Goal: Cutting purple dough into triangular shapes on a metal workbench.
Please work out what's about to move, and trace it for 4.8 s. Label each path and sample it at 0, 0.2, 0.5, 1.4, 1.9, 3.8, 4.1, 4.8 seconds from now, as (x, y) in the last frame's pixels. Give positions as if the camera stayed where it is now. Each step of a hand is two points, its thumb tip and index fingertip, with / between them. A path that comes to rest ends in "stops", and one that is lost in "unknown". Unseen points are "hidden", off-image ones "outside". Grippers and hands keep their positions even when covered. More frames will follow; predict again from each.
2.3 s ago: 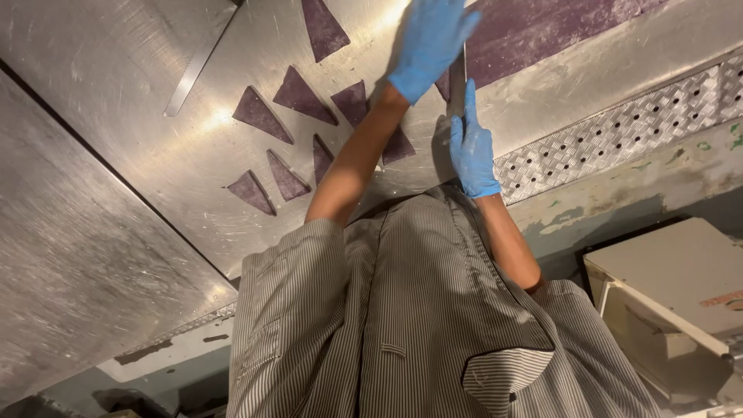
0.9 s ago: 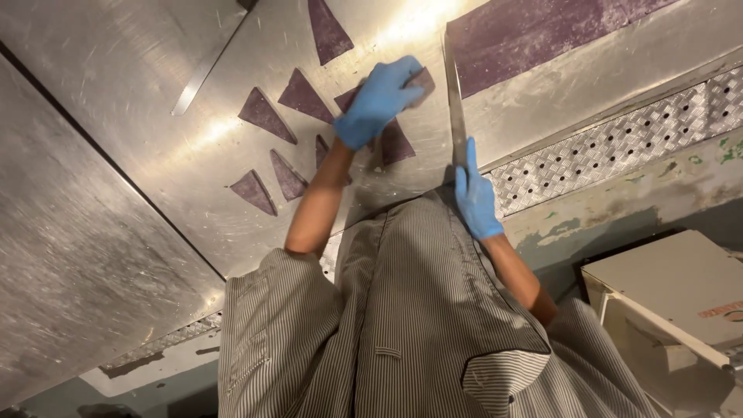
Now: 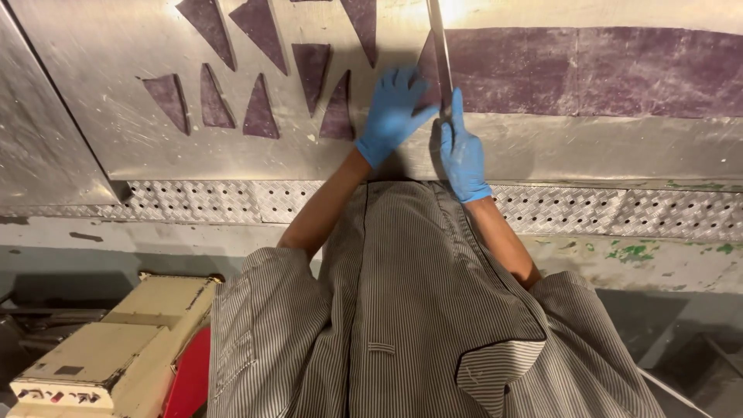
long steel knife: (441, 56) (442, 87) (437, 71) (464, 1) (420, 57) (461, 85) (455, 79) (460, 68)
purple dough triangle: (428, 72) (428, 72) (428, 72) (378, 91) (405, 90) (401, 114) stops
purple dough triangle: hidden hidden hidden hidden hidden (444, 29) (444, 29) (438, 52)
left hand: (435, 108)/(425, 81) (481, 45)/outside (499, 35)/outside (377, 92)/(368, 67) (409, 114)/(411, 78) unknown
right hand: (443, 122)/(460, 89) (437, 128)/(454, 95) (431, 128)/(450, 95) (447, 99)/(472, 62) (428, 140)/(445, 106) (434, 130)/(464, 105) (430, 125)/(461, 101) (434, 144)/(462, 122)

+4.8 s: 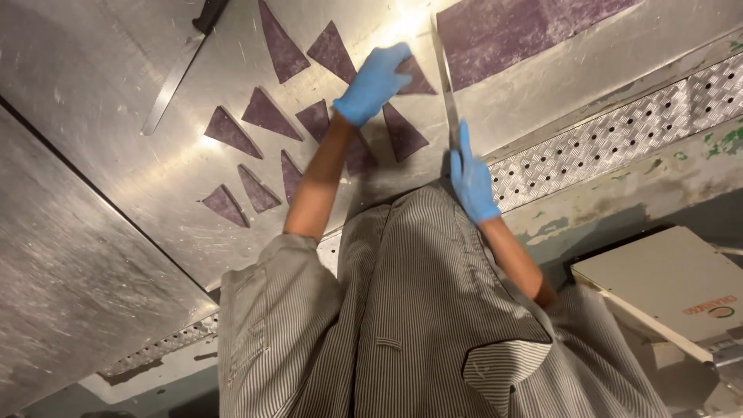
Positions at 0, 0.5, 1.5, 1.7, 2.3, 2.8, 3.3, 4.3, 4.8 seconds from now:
long steel knife: (445, 75) (459, 49) (431, 61) (414, 29) (417, 22) (452, 49) (468, 52) (472, 82) (468, 95)
purple dough triangle: (414, 77) (349, 74) stops
purple dough triangle: hidden hidden (422, 88) (415, 56) (410, 70) (363, 90) (422, 131) stops
left hand: (407, 75)/(404, 66) (427, 90)/(409, 57) unknown
right hand: (452, 151)/(469, 120) (477, 120)/(489, 81) (447, 113)/(451, 76) (439, 90)/(445, 50) (432, 60)/(436, 17) (467, 123)/(480, 86) (469, 127)/(487, 89) (466, 131)/(485, 97) (459, 141)/(478, 109)

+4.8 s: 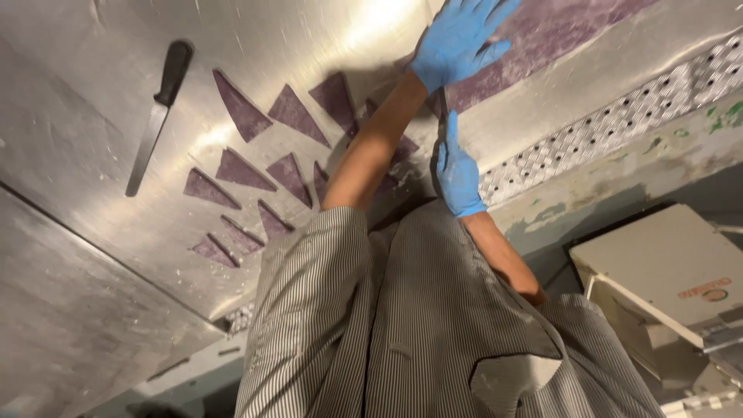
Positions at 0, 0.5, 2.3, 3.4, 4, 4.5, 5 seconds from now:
long steel knife: (445, 99) (426, 27) (389, 98) (361, 55) (433, 70) (420, 67) (423, 87)
purple dough triangle: (406, 65) (415, 58) (302, 79) stops
purple dough triangle: hidden hidden (386, 121) (370, 96) (369, 152) stops
left hand: (512, 35)/outside (408, 44)/(401, 19) (400, 17)/(385, 3) (380, 104)/(374, 98) (392, 81)/(378, 62) (404, 55)/(394, 27) (472, 27)/(461, 21)
right hand: (439, 144)/(456, 112) (430, 86)/(448, 45) (417, 141)/(413, 108) (398, 109)/(396, 71) (444, 144)/(462, 108) (428, 127)/(442, 91) (415, 129)/(431, 95)

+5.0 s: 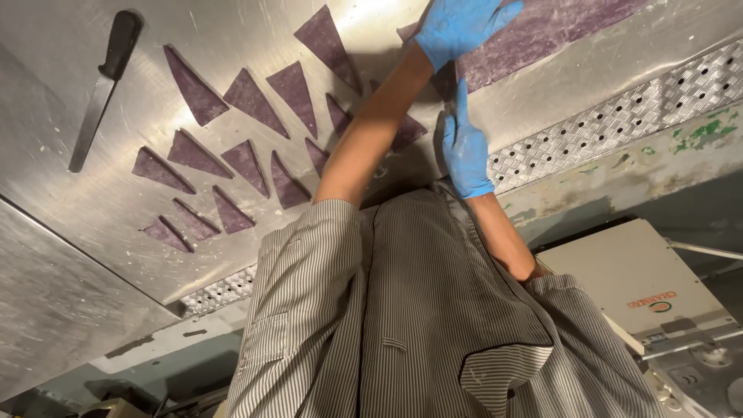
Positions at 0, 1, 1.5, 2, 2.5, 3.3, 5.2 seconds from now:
long steel knife: (456, 70) (455, 45) (521, 27) (471, 39) (485, 63) (472, 53) (495, 61)
purple dough triangle: (411, 35) (427, 55) (386, 39) (395, 58) stops
purple dough triangle: hidden hidden hidden (488, 112) (488, 112) (459, 74) (471, 128)
left hand: (515, 8)/(502, 1) (426, 29)/(422, 19) (468, 72)/(457, 38) (469, 102)/(467, 77) outside (464, 77)/(445, 64) (483, 22)/(481, 4)
right hand: (445, 114)/(466, 78) (458, 130)/(478, 95) (529, 113)/(550, 71) (507, 106)/(511, 63) (505, 114)/(509, 78) (512, 125)/(518, 88) (486, 117)/(511, 81)

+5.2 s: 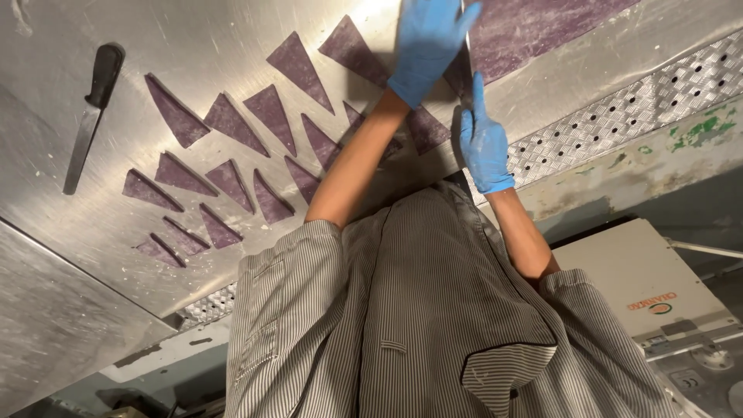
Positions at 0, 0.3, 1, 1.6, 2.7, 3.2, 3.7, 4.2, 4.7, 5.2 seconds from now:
long steel knife: (468, 52) (457, 74) (463, 29) (542, 60) (614, 0) (524, 34) (533, 54) outside (522, 54) (602, 54)
purple dough triangle: (457, 72) (457, 72) (448, 51) hidden (446, 31) stops
purple dough triangle: hidden hidden hidden hidden hidden (558, 73) (558, 73) (560, 27) (546, 46) outside
right hand: (463, 110)/(484, 72) (452, 120)/(470, 85) (462, 74)/(479, 41) (547, 145)/(567, 107) (617, 74)/(634, 32) (550, 94)/(557, 51) (547, 109)/(556, 72) (534, 62)/(549, 18) (562, 130)/(571, 92) (607, 144)/(629, 104)

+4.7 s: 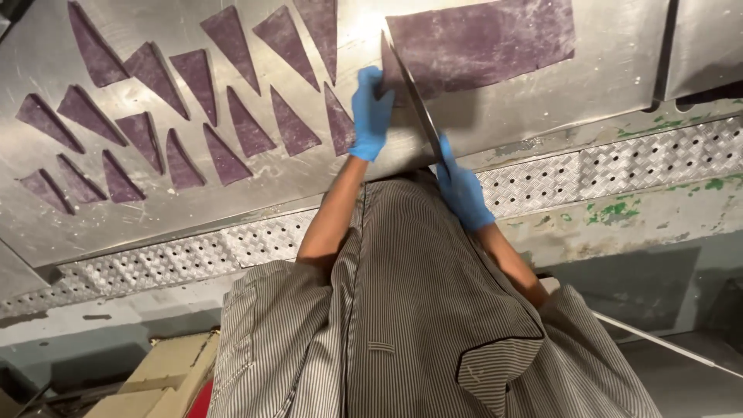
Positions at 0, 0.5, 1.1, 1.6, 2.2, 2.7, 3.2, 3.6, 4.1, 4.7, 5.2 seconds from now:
long steel knife: (411, 91) (467, 104) (443, 77) (441, 81) (437, 101) (443, 99) (450, 47) (445, 79) (490, 125) (452, 98) (453, 111)
purple dough triangle: (392, 72) (402, 16) hidden hidden hidden hidden hidden hidden hidden hidden hidden
purple dough triangle: hidden hidden (448, 69) (448, 69) (448, 69) (448, 69) (450, 54) (441, 72) (386, 99) (364, 102) (364, 102)
left hand: (391, 92)/(382, 75) (378, 11)/outside (416, 61)/(415, 43) (417, 55)/(416, 35) (452, 39)/(464, 25) (508, 69)/(507, 49) (420, 51)/(426, 18) (421, 71)/(421, 56) (386, 104)/(381, 77) (426, 140)/(428, 118) unknown
right hand: (439, 165)/(447, 133) (466, 182)/(485, 151) (434, 138)/(457, 107) (434, 136)/(456, 104) (428, 133)/(449, 106) (427, 140)/(447, 114) (437, 104)/(448, 89) (435, 157)/(454, 130) (483, 190)/(504, 163) (461, 148)/(472, 116) (458, 154)/(466, 122)

